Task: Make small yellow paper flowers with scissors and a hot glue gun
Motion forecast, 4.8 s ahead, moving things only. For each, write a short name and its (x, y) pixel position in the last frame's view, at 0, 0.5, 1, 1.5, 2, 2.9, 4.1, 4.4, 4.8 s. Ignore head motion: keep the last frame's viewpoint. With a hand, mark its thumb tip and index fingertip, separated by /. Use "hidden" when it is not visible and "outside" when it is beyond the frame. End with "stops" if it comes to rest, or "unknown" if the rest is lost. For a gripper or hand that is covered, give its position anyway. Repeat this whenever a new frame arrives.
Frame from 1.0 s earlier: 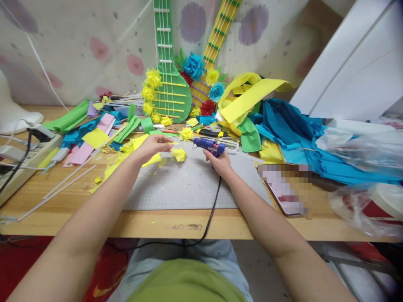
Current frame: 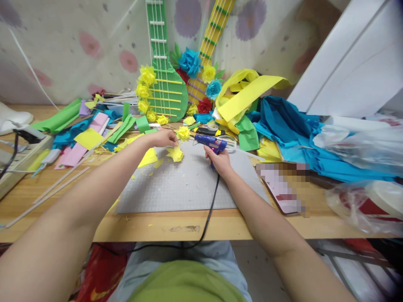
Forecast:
blue hot glue gun: (213, 143) (212, 144) (212, 144) (213, 143) (214, 143) (215, 144) (204, 149) (199, 154) (199, 154)
left hand: (178, 147)/(177, 148) (178, 151)/(178, 145) (177, 152)/(180, 146) (178, 153)/(179, 147) (181, 151)/(177, 148) (157, 166)/(162, 158) (171, 144)/(169, 146) stops
right hand: (204, 146)/(208, 155) (204, 146)/(207, 156) (205, 146)/(208, 156) (205, 146)/(208, 156) (206, 146)/(208, 156) (206, 145)/(208, 156) (198, 155)/(202, 161) (194, 161)/(194, 159) (194, 161)/(194, 159)

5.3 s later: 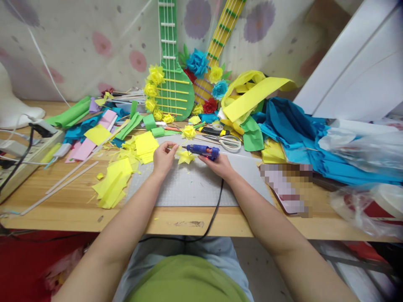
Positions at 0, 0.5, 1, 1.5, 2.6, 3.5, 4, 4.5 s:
blue hot glue gun: (205, 152) (204, 152) (220, 143) stops
small yellow paper petal: (178, 154) (179, 152) (177, 149) (177, 150) (185, 149) (183, 150) hidden hidden
left hand: (178, 146)/(176, 146) (177, 145)/(173, 144) (175, 145)/(170, 144) (178, 147)/(174, 142) (187, 148)/(184, 147) (186, 150)/(183, 147) (186, 155)/(186, 147) (186, 154)/(186, 148)
right hand: (200, 157)/(199, 156) (199, 159)/(199, 158) (212, 145)/(216, 155) stops

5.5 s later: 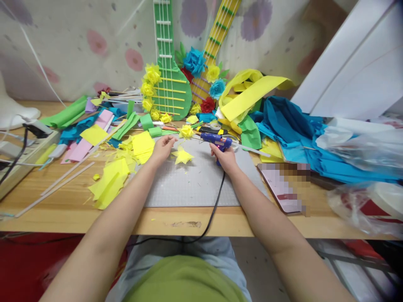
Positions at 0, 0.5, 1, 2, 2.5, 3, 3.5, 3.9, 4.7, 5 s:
unfinished yellow paper flower: (183, 156) (184, 156) (176, 145) (161, 137) stops
stack of yellow paper rectangles: (114, 174) (114, 174) (114, 174) (114, 174) (111, 178) (99, 155) (146, 162) (169, 152) (163, 163) (179, 159)
left hand: (176, 139)/(176, 141) (188, 169)/(181, 139) (180, 151)/(169, 129) (131, 139)/(126, 143) (114, 171)/(112, 158) (101, 139)/(103, 146) (150, 153)/(151, 150) (132, 157)/(138, 148) (159, 152)/(163, 143) (169, 159)/(176, 146)
right hand: (211, 144)/(213, 153) (208, 146)/(210, 151) (210, 146)/(214, 148) (209, 149)/(215, 147) (217, 164)/(231, 155) (208, 179)/(222, 178) (163, 150)/(164, 150) (178, 151)/(178, 151) (164, 156)/(166, 155) (182, 154)/(180, 151)

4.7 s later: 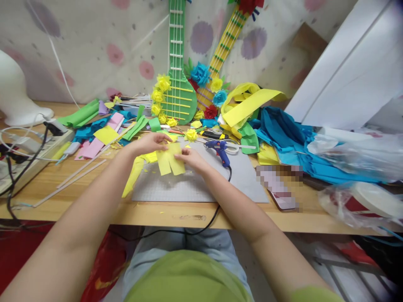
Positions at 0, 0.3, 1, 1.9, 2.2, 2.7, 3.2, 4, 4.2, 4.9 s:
stack of yellow paper rectangles: (176, 159) (190, 156) (185, 163) (184, 155) (183, 155) (184, 155) (182, 154) (188, 151) (188, 151) (196, 144)
yellow paper rectangle: (132, 180) (132, 180) (132, 180) (132, 180) (132, 180) (132, 180) (132, 180) (132, 180) (137, 176) (164, 153)
left hand: (170, 151)/(172, 143) (178, 158)/(183, 146) (181, 156)/(175, 146) (184, 155)/(176, 148) (184, 156)/(179, 149) (183, 155)/(178, 149) (181, 154)/(174, 148) (150, 159)/(141, 151) unknown
right hand: (174, 154)/(174, 154) (190, 153)/(188, 150) (185, 162)/(188, 161) (187, 157)/(191, 154) (187, 156)/(192, 153) (188, 155)/(192, 153) (186, 158)/(190, 153) (189, 157)/(194, 152) (189, 157)/(193, 152) (195, 149)/(201, 146)

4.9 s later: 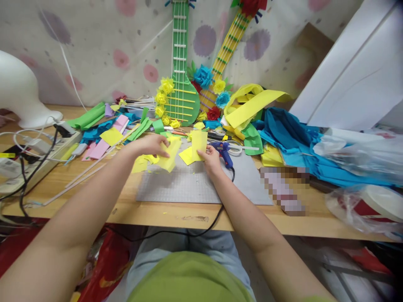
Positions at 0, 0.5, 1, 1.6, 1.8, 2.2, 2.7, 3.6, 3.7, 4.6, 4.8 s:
stack of yellow paper rectangles: (199, 145) (202, 144) (200, 144) (191, 150) (190, 151) (189, 152) (190, 152) (193, 159) (193, 160) (191, 157) (192, 156)
yellow paper rectangle: (167, 154) (175, 147) (186, 153) (185, 154) hidden hidden hidden hidden hidden hidden hidden
left hand: (168, 157)/(167, 148) (182, 150)/(176, 144) (186, 152)/(184, 151) (187, 149)/(186, 151) (185, 149)/(185, 151) (181, 145)/(188, 150) (190, 152)/(188, 151) (194, 159)/(193, 155) (194, 159)/(192, 156) (194, 159)/(190, 157) (192, 157)/(188, 154)
right hand: (197, 151)/(204, 147) (199, 148)/(206, 148) (198, 149)/(205, 147) (190, 155)/(198, 152) (190, 156)/(197, 153) (191, 157)/(197, 154) (190, 157)/(196, 154) (195, 152)/(202, 150) (196, 152)/(203, 149) (191, 156)/(197, 151) (192, 156)/(199, 151)

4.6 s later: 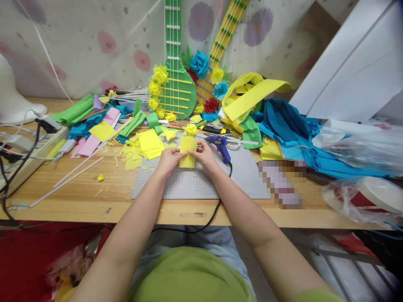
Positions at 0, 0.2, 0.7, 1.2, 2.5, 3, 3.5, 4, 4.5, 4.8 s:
stack of yellow paper rectangles: (188, 152) (189, 151) (193, 146) (194, 146) (188, 153) (187, 154) (185, 153) stops
left hand: (191, 154)/(187, 152) (189, 152)/(185, 149) (174, 153)/(166, 146) (177, 142)/(172, 142) (189, 151)/(189, 149) (188, 151)/(188, 150) (186, 150)/(186, 149) (189, 151)/(189, 149) (188, 151)/(188, 149) (187, 151)/(186, 150)
right hand: (188, 151)/(194, 146) (188, 151)/(196, 146) (194, 146)/(200, 142) (195, 145)/(200, 140) (189, 153)/(195, 144) stops

